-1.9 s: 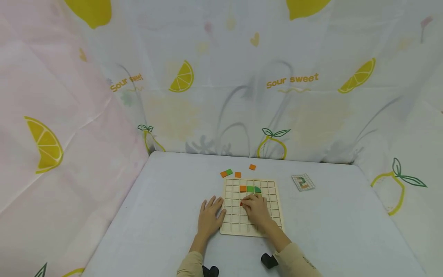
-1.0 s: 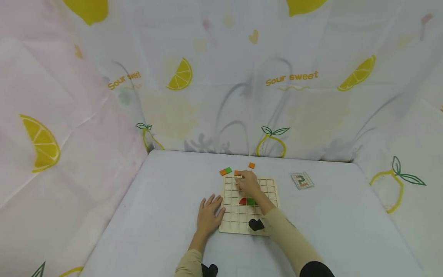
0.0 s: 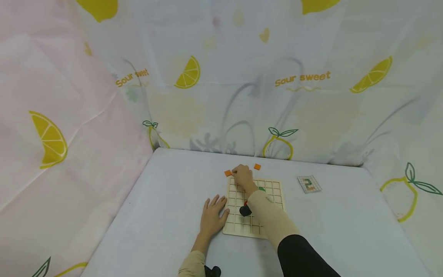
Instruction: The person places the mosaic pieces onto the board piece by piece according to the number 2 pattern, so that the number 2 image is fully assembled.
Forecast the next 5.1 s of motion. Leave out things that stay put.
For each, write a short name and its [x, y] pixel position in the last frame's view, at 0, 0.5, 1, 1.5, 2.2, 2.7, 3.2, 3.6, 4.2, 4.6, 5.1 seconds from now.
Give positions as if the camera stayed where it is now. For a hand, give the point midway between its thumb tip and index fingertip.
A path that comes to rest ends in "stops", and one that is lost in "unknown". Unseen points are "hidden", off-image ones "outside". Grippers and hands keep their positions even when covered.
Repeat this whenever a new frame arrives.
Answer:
green square tile: hidden hidden hidden hidden [246, 170] [254, 171] [253, 172] [253, 171] [254, 191] [248, 205] [247, 208]
orange square tile: [228, 173] [228, 174] hidden hidden [241, 171] stops
right hand: [228, 173] [222, 175] [224, 175] [234, 174] [240, 170] [248, 174] [250, 173] [248, 173] [248, 193] [244, 206] [241, 209]

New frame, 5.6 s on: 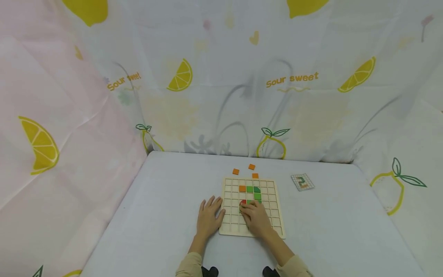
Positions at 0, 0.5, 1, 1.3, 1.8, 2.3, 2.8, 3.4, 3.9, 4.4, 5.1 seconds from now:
orange square tile: [255, 175] [255, 175] [255, 175] [255, 175] [255, 175] [255, 175] [255, 177] [252, 181] [241, 207] [238, 211] [239, 219]
right hand: [236, 211] [234, 211] [235, 213] [236, 212] [240, 203] [252, 176] [256, 177] [247, 184] [237, 209] [235, 213] [234, 221]

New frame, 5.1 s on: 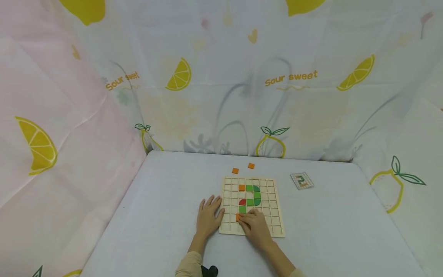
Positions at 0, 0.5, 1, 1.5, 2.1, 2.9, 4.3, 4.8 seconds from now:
orange square tile: [235, 171] [235, 171] [235, 171] [235, 171] [235, 171] [242, 171] [256, 201] [251, 219]
right hand: [234, 221] [233, 219] [235, 222] [234, 218] [234, 176] [239, 172] [251, 202] [246, 222]

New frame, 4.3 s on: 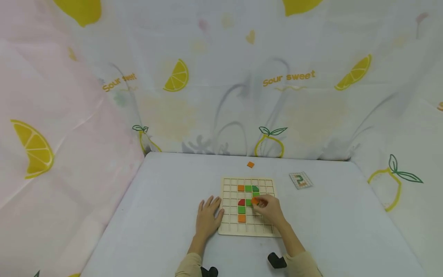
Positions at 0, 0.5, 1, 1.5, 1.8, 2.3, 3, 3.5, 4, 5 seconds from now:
orange square tile: [255, 201] [250, 219] stops
orange square tile: [251, 165] [251, 165] [251, 165] [251, 165] [251, 165] [251, 165] [251, 165] [249, 166] [257, 171] [264, 198]
right hand: [251, 202] [245, 222] [241, 223] [241, 221] [241, 220] [245, 219] [246, 165] [245, 166] [255, 171] [261, 200]

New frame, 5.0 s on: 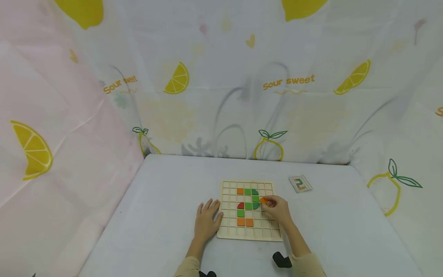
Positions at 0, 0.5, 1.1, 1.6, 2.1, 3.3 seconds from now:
orange square tile: [264, 201] [264, 222] [261, 226] [259, 226] stops
right hand: [260, 203] [261, 223] [256, 227] [253, 228] [250, 229] [251, 224]

